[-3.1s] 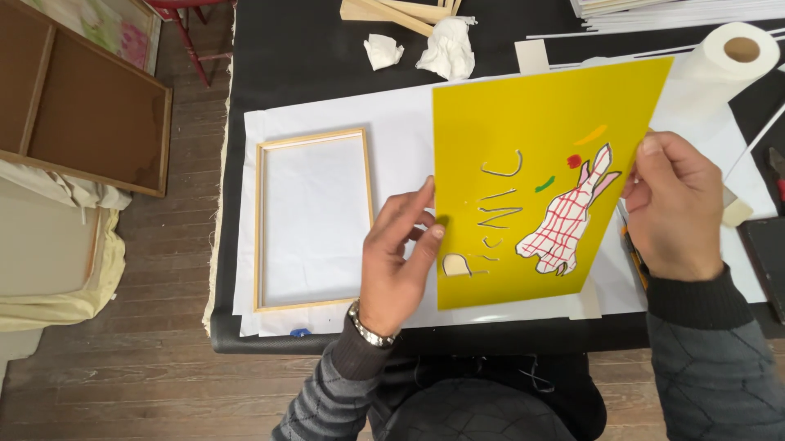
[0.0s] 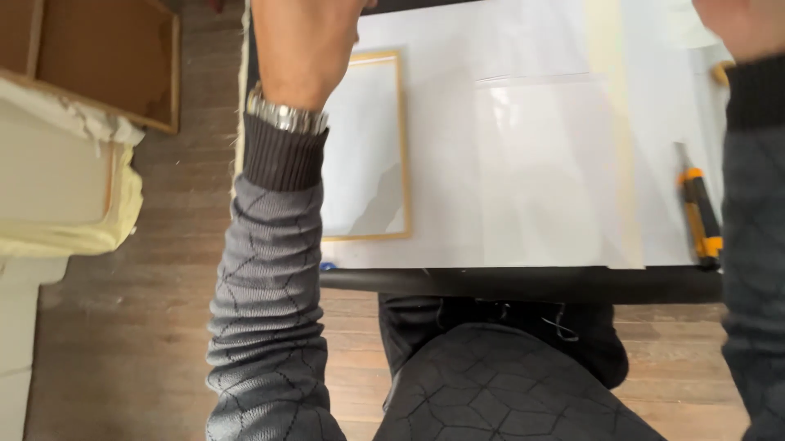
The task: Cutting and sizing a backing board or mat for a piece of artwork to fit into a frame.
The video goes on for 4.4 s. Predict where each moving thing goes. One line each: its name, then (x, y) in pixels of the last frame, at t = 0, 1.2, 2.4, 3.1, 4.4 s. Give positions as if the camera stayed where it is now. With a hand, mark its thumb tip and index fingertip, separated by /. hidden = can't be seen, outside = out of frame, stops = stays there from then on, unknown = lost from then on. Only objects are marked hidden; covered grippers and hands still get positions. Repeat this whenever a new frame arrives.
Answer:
yellow rabbit artwork board with white back: hidden (344, 150) (345, 149) (342, 146) (363, 184)
left hand: outside (281, 185)/(273, 166) (287, 175)/(275, 150) (292, 182)/(278, 149) (396, 127)/(401, 117)
right hand: (682, 27)/outside (409, 188)/(409, 151) (402, 178)/(402, 137) (405, 178)/(407, 135) (411, 176)/(413, 133)

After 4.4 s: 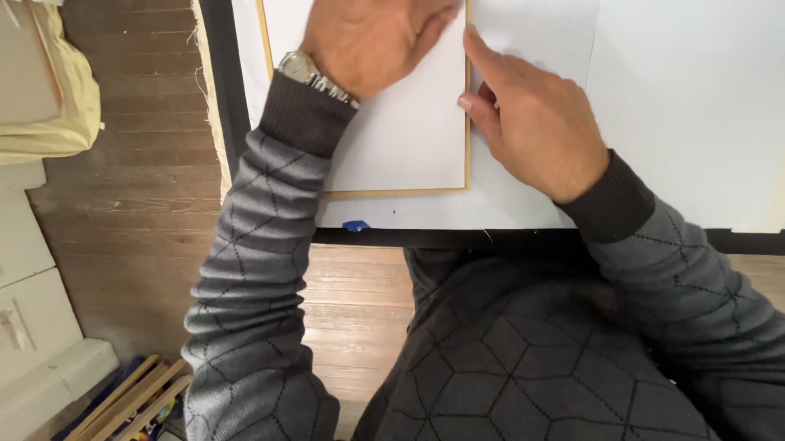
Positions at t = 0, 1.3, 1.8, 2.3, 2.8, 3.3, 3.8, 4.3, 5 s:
yellow rabbit artwork board with white back: (392, 116) (355, 57) (365, 56) (517, 68) (649, 105) (638, 100) (669, 86) (673, 83) (655, 83)
left hand: (439, 22)/(446, 4) (273, 102)/(250, 64) (276, 80)/(264, 61) (406, 119)/(405, 86) (569, 158)/(560, 119) (579, 154)/(568, 110) (676, 183)/(699, 142) (678, 182)/(699, 149) (665, 191)/(683, 153)
right hand: (462, 105)/(469, 35) (441, 63)/(438, 21) (456, 62)/(452, 26) (663, 96)/(672, 48) (770, 141)/outside outside outside outside outside

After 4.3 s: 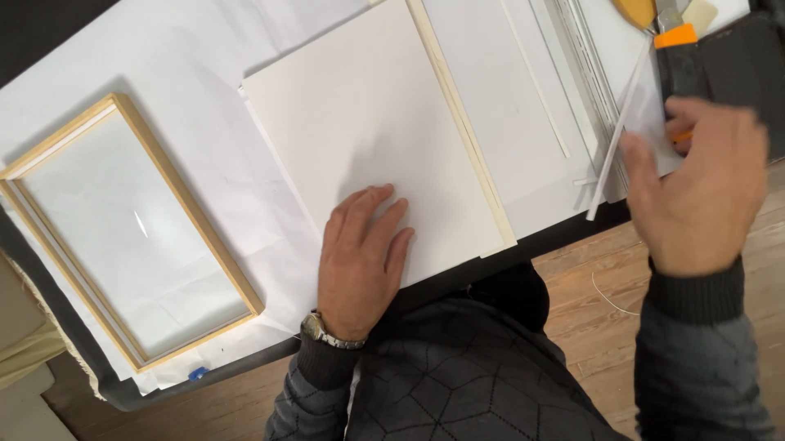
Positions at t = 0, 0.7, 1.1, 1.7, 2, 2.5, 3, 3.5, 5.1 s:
yellow rabbit artwork board with white back: (374, 147) (348, 165) stops
orange and black utility knife: (681, 76) (647, 129) stops
thin white offcut strip: (617, 129) (617, 129) (617, 129) (637, 130) (643, 157) (646, 168) (627, 136) (565, 207) hidden
left hand: (406, 232)/(402, 202) (413, 236)/(404, 202) (412, 239)/(403, 201) (413, 240)/(405, 201) (413, 240)/(405, 201) (413, 241)/(406, 202) (414, 243)/(408, 203) (487, 277)/(466, 268) (186, 60)/(185, 63)
right hand: (637, 156)/(680, 126) (656, 187)/(648, 166) (605, 169)/(655, 142) (647, 188)/(680, 167) (646, 212)/(670, 208) (652, 229)/(666, 223) (634, 169)/(662, 151) (559, 243)/(554, 240) (658, 25)/(648, 19)

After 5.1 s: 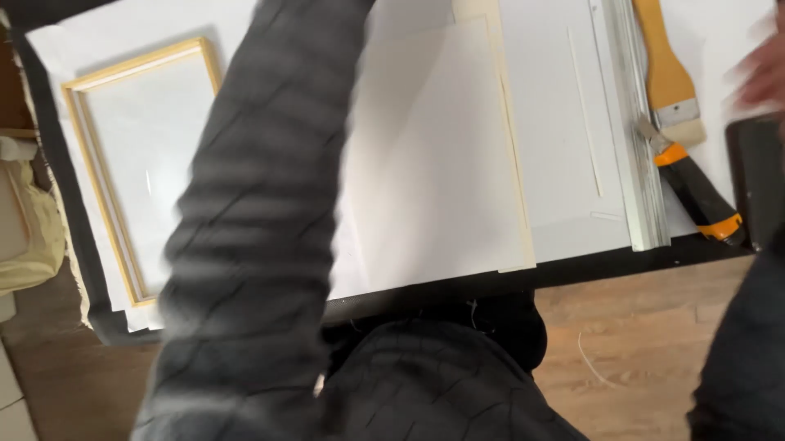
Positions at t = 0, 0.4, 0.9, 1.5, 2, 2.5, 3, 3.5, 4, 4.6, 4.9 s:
long metal straightedge: (629, 104) (618, 105) (613, 132) (506, 170) (490, 155) (494, 149) (491, 142) (488, 138) (486, 137) (485, 141) (493, 150)
left hand: (320, 12)/(312, 16) (367, 8)/outside (425, 202)/(430, 168) (439, 211)/(443, 183) (487, 155)/(468, 86) (492, 149)/(475, 79) (492, 148)/(475, 75) (493, 147)/(476, 72) (490, 144)/(475, 69) (488, 145)/(476, 72) (485, 138)/(472, 69)
right hand: (731, 91)/(720, 85) (608, 239)/(657, 220) (607, 261)/(606, 260) (521, 314)/(522, 302) (511, 296)/(516, 280) (507, 300)/(508, 285) (505, 298)/(505, 281) (504, 298)/(504, 284) (502, 298)/(502, 284) (499, 299)/(501, 286) (505, 299)/(509, 286)

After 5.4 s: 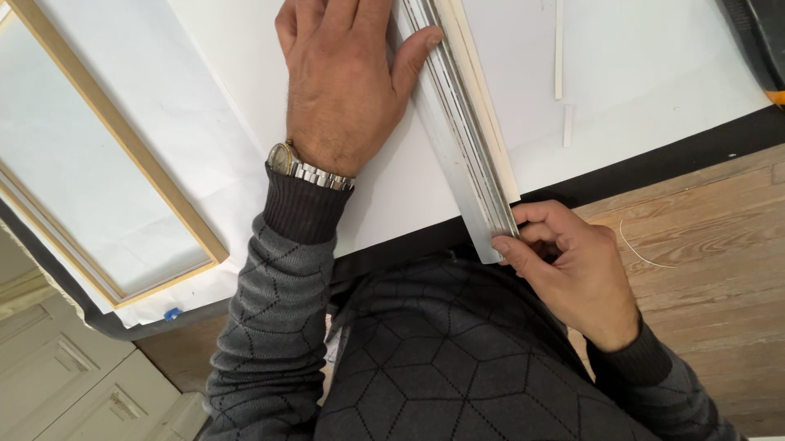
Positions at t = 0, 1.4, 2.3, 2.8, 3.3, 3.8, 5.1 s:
orange and black utility knife: (761, 43) (761, 43) (761, 43) (761, 43) (761, 43) (761, 43) outside
left hand: (432, 43)/outside (444, 57)/outside (446, 57)/outside (447, 57)/outside (444, 56)/outside (448, 55)/outside (473, 122)/outside
right hand: (501, 242)/(508, 221) (504, 252)/(507, 230) (503, 254)/(506, 233) (504, 254)/(508, 234) (505, 255)/(508, 232) (615, 206)/(641, 183) (506, 8)/outside

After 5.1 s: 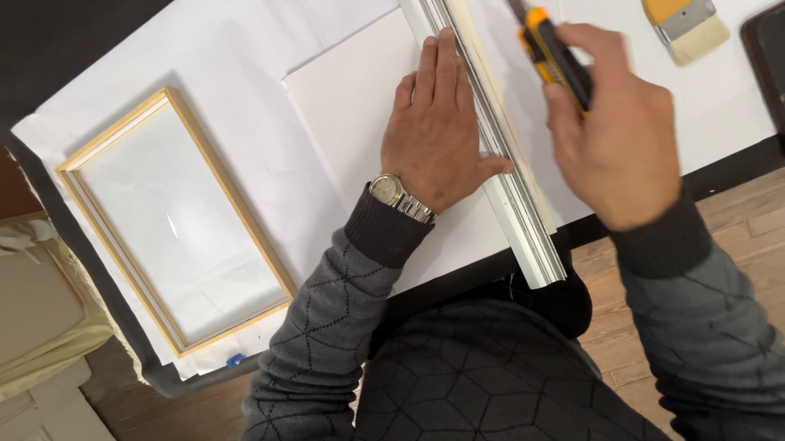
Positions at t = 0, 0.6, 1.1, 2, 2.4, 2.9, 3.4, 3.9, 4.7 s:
orange and black utility knife: (562, 64) (478, 28) (481, 30) (494, 46) (515, 82) (540, 132) (568, 203) (584, 251) (599, 297)
right hand: (554, 82)/(580, 30) (487, 50)/(485, 9) (482, 43)/(488, 17) (491, 59)/(488, 21) (515, 99)/(513, 52) (539, 148)/(540, 103) (570, 223)/(571, 178) (587, 274)/(589, 227) (600, 320)/(605, 278)

